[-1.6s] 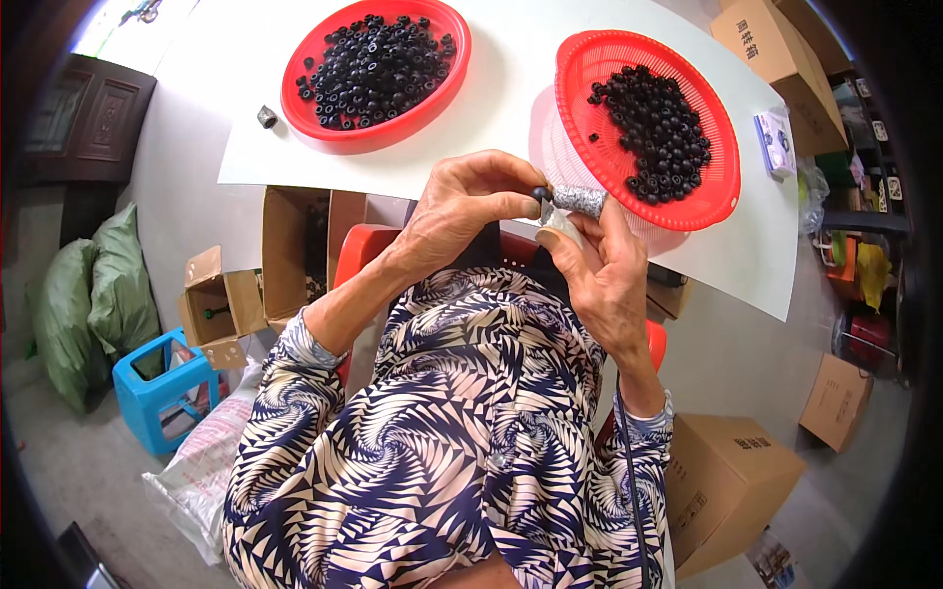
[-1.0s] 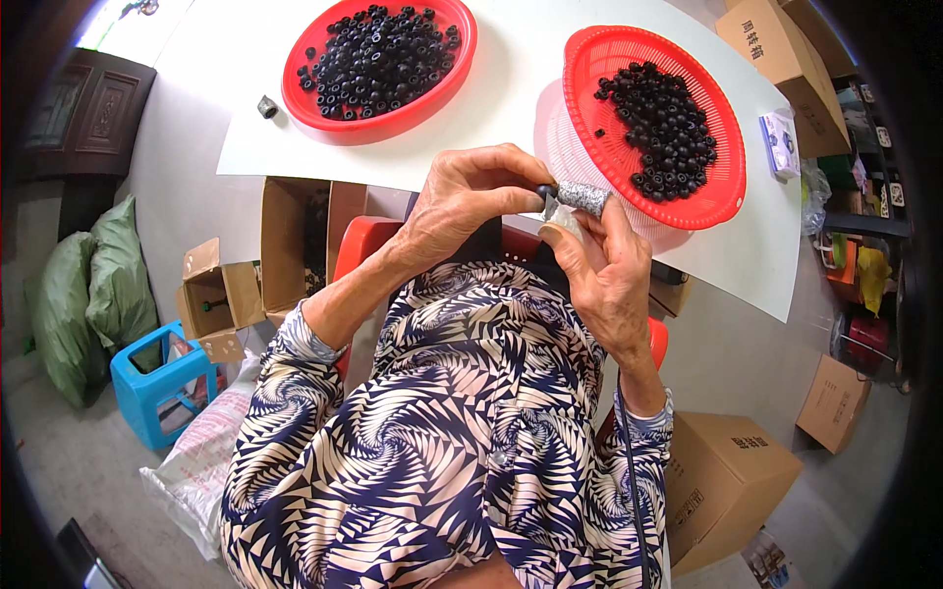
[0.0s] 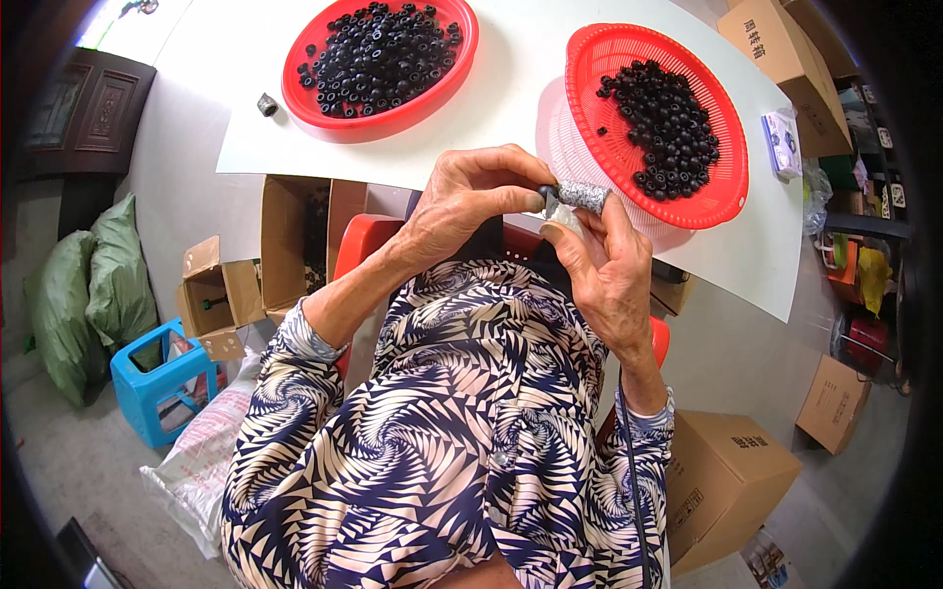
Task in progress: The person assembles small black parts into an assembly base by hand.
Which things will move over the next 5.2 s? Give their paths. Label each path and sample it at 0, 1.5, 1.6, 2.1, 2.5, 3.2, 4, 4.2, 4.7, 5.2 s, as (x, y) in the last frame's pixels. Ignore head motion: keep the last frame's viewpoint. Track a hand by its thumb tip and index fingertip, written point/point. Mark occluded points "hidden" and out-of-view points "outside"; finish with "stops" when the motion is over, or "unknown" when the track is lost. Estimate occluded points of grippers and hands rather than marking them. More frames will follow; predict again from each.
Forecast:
small metal trimming blade: (561, 216) (561, 218) (561, 217) (569, 206) (597, 218) (561, 234) (563, 232) (571, 220) (578, 216) (590, 223)
small black ring part: (547, 193) (545, 194) (544, 194) (544, 187) (463, 112) hidden hidden hidden hidden hidden
small black ring part: hidden hidden hidden hidden hidden hidden (590, 151) (562, 179) (556, 194) (553, 192)
left hand: (531, 205)/(546, 190) (536, 204)/(546, 172) (535, 204)/(545, 172) (537, 198)/(552, 171) (449, 110)/(459, 101) (626, 129)/(629, 125) (580, 144)/(585, 142) (550, 176)/(568, 161) (539, 188)/(558, 177) (544, 197)/(558, 181)
right hand: (547, 228)/(573, 209) (546, 229)/(565, 204) (547, 229)/(566, 204) (558, 218)/(573, 192) (585, 221)/(600, 219) (546, 245)/(572, 227) (552, 243)/(562, 217) (559, 237)/(570, 220) (568, 224)/(587, 224) (580, 231)/(593, 203)

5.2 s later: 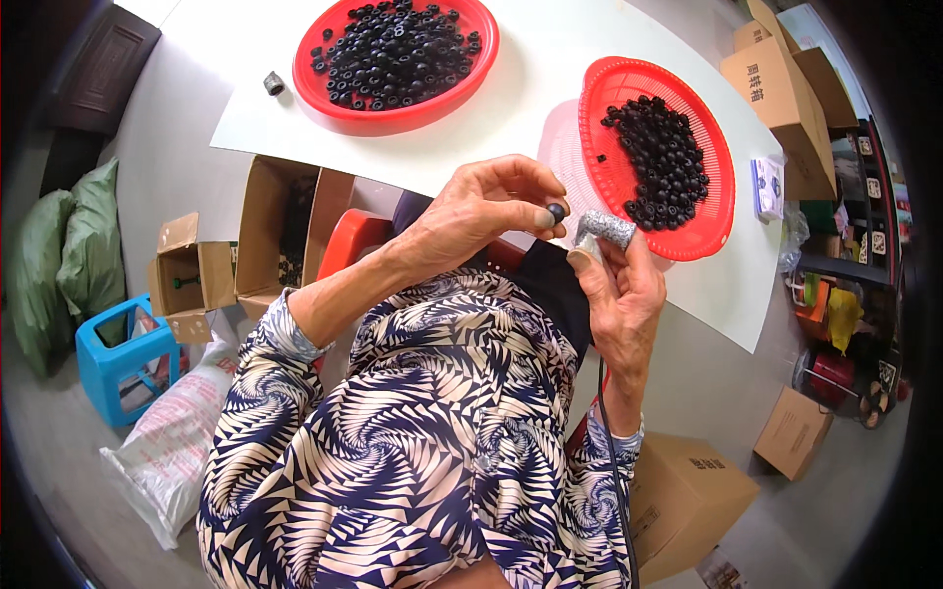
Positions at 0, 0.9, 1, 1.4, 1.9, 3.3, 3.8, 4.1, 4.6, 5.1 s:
small metal trimming blade: (586, 246) (570, 242) (569, 242) (569, 242) (568, 243) (591, 230) (568, 239) (561, 241) (565, 231) (567, 236)
small black ring part: (556, 212) (558, 220) (557, 219) (556, 219) hidden (554, 203) (543, 197) (535, 202) (543, 198) (537, 206)
right hand: (577, 252)/(591, 227) (555, 254)/(583, 234) (555, 252)/(582, 234) (555, 251)/(580, 233) (554, 253)/(579, 235) (586, 237)/(591, 225) (564, 245)/(564, 231) (554, 246)/(557, 233) (558, 241)/(560, 228) (562, 241)/(560, 226)

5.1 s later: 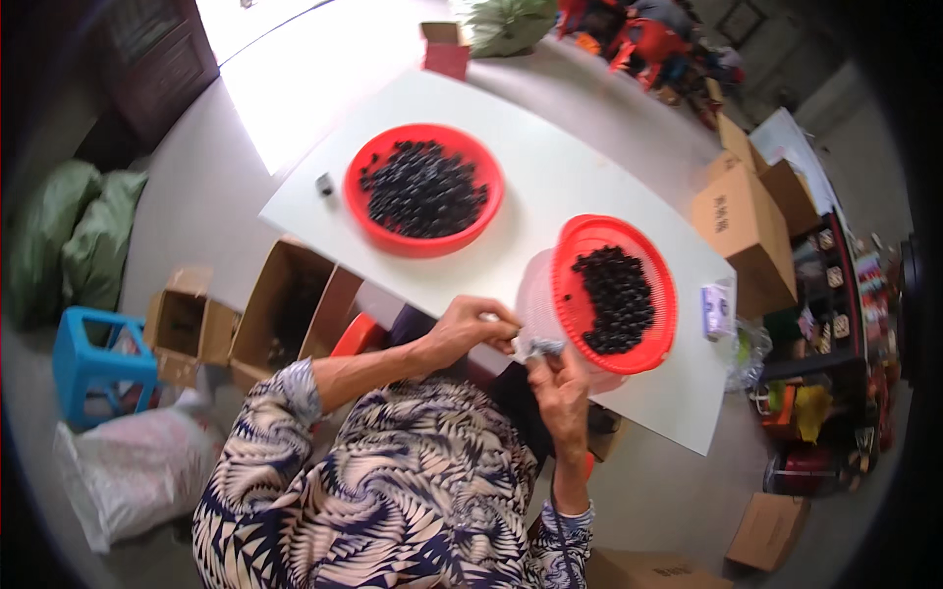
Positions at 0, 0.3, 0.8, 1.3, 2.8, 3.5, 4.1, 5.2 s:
small metal trimming blade: (535, 355) (541, 355) (527, 373) (521, 375) (533, 362) (542, 359) (538, 356) (533, 356)
left hand: (512, 330)/(517, 328) (468, 233)/(465, 225) (537, 210)/(541, 205) (581, 282)/(586, 286) (518, 324)/(532, 319) (518, 337)/(531, 328) stops
right hand: (531, 358)/(530, 347) (537, 358)/(543, 362) (517, 376)/(529, 367) (510, 383)/(527, 377) (522, 368)/(532, 367) (533, 364)/(552, 347) (526, 362)/(547, 349) (524, 361)/(543, 351)

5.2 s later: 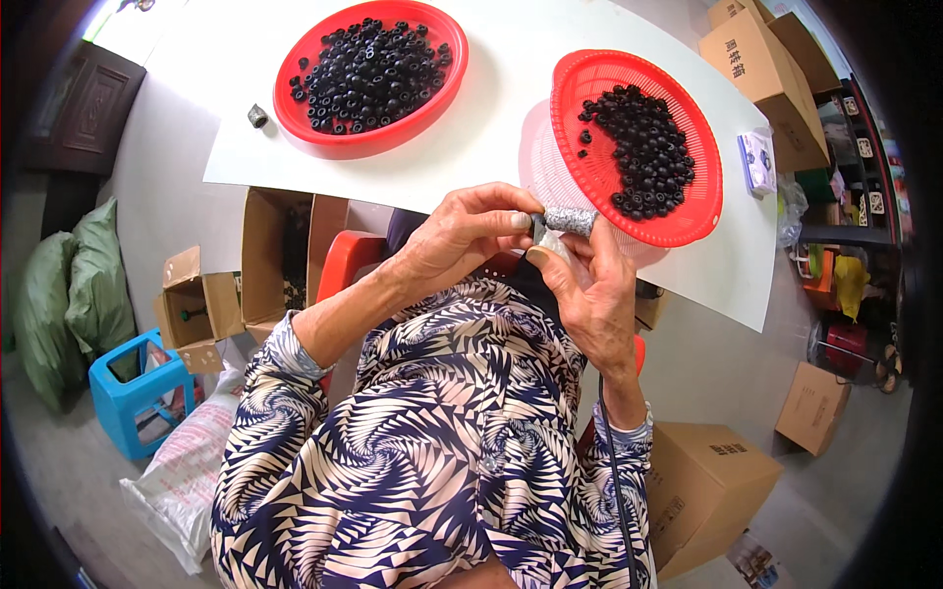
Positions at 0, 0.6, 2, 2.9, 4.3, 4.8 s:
small metal trimming blade: (548, 240) (546, 239) (547, 236) (563, 237) (546, 256) (535, 256)
left hand: (520, 223)/(536, 211) (520, 224)/(534, 209) (520, 234)/(530, 213) (520, 219)/(535, 209) (581, 133)/(594, 134) (600, 131)/(610, 120)
right hand: (538, 250)/(561, 231) (534, 250)/(562, 238) (535, 246)/(553, 228) (556, 243)/(562, 235) (530, 267)/(557, 253) (521, 269)/(544, 251)

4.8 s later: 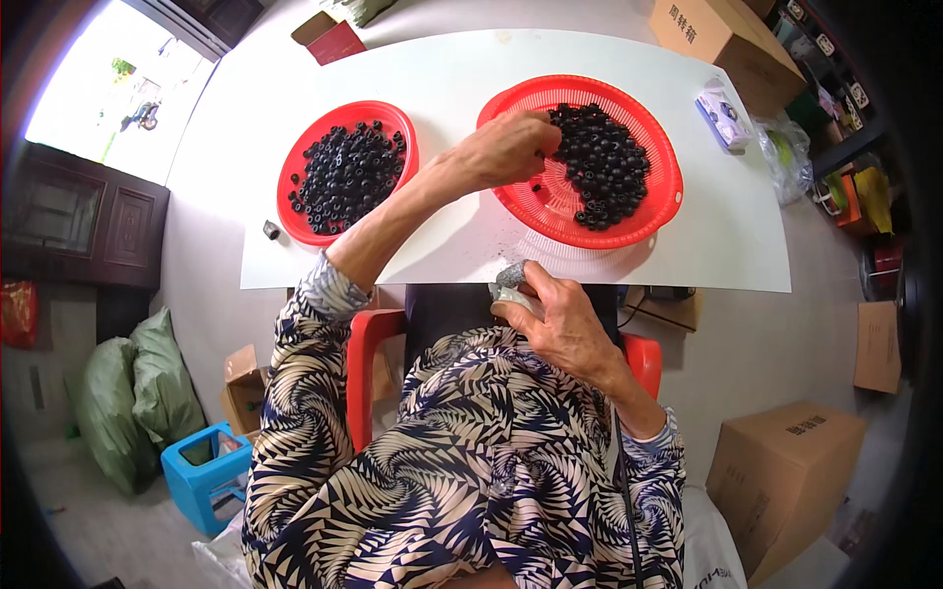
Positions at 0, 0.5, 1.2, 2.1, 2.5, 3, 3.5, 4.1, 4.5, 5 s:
small metal trimming blade: (511, 296) (519, 289) (531, 280) (524, 291) (520, 292) (517, 292) (515, 291) (513, 292) (516, 283) (531, 271)
small black ring part: hidden (494, 257) (483, 257) (499, 273) (504, 279) (504, 278) (504, 277) (497, 279) (497, 276) (494, 270)
left hand: (546, 161)/(552, 147) (495, 271)/(493, 233) (481, 266)/(488, 255) (491, 286)/(497, 266) (491, 286)/(505, 268) (492, 283)/(505, 265) (491, 286)/(505, 265) (490, 293)/(496, 273) (493, 289)/(499, 269) (481, 270)/(499, 261)
right hand: (499, 310)/(520, 289) (509, 300)/(524, 283) (524, 292)/(542, 283) (513, 301)/(534, 284) (508, 304)/(532, 282) (505, 304)/(534, 284) (503, 303)/(531, 286) (500, 305)/(528, 288) (505, 292)/(534, 290) (524, 279)/(534, 272)

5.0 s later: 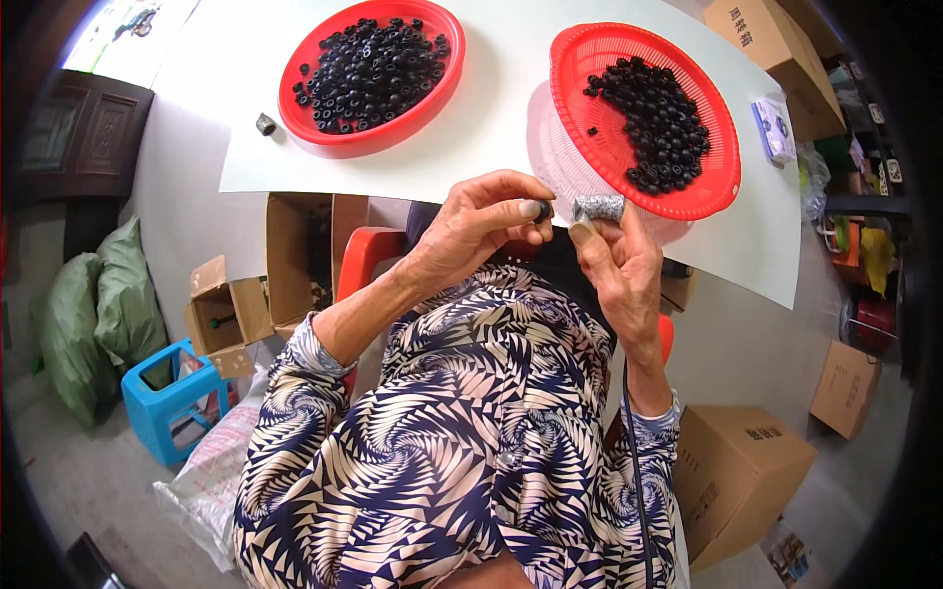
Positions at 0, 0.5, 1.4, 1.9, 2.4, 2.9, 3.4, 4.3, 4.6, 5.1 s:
small metal trimming blade: (584, 219) (581, 223) (562, 239) (556, 247) (552, 248) (556, 234) (561, 232) (599, 232) (583, 239) (576, 237)
small black ring part: hidden hidden hidden hidden (622, 140) (554, 187) (558, 196) (557, 205) (558, 211) (560, 215)
left hand: (529, 205)/(549, 200) (536, 218)/(547, 215) (428, 27)/(427, 17) (630, 148)/(640, 149) (616, 152)/(632, 123) (541, 188)/(556, 176) (548, 216)/(558, 191) (547, 219)/(557, 200) stops
right hand: (577, 227)/(584, 222) (575, 232)/(580, 225) (550, 245)/(570, 239) (539, 261)/(563, 239) (539, 259)/(556, 239) (550, 249)/(560, 232) (554, 241)/(566, 235) (590, 239)/(602, 223) (567, 252)/(593, 232) (559, 248)/(591, 232)

